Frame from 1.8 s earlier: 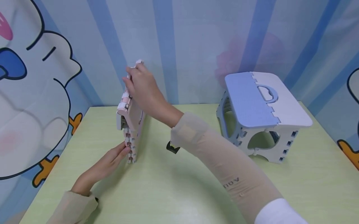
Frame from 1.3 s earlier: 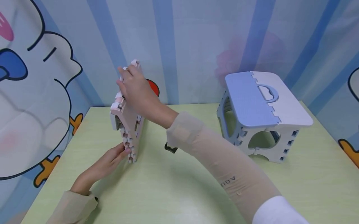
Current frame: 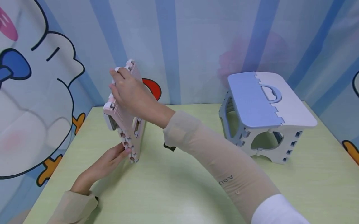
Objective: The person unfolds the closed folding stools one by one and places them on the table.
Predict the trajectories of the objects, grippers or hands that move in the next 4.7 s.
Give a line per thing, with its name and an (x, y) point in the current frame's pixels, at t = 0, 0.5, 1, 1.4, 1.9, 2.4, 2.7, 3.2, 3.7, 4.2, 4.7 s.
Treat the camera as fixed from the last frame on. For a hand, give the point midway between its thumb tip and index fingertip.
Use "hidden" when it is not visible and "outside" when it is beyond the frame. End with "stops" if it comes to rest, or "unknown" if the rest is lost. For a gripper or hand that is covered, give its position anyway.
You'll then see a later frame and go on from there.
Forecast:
right hand: (116, 81) (116, 81) (122, 79) (136, 82) (145, 101) (144, 110) (141, 117) (134, 127) (131, 138) stops

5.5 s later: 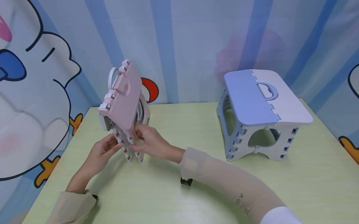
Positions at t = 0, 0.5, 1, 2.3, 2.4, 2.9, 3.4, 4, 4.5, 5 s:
pink and white folding stool: (125, 113) (127, 112) (128, 112) (132, 112) (132, 112) (133, 112) (134, 112) (136, 113) stops
right hand: (134, 138) (138, 139) (140, 139) (146, 139) (146, 139) (148, 139) (150, 139) (153, 138) (156, 138) (158, 138)

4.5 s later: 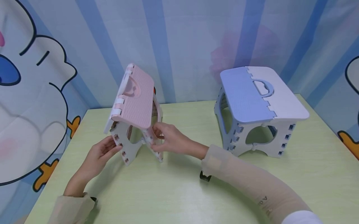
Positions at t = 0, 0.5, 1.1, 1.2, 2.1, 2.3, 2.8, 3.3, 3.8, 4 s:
right hand: (153, 139) (155, 139) (157, 139) (158, 139) (161, 139) (162, 139) (163, 139) stops

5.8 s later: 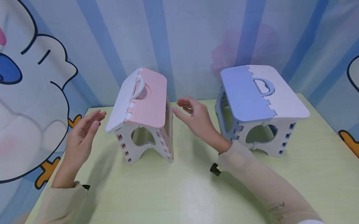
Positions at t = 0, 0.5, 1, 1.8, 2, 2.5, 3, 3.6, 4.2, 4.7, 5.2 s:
left hand: (107, 117) (114, 108) (123, 103) (132, 95) (133, 95) (132, 95) (133, 95) (134, 96) (134, 97) stops
right hand: (175, 107) (167, 99) (158, 95) (151, 94) stops

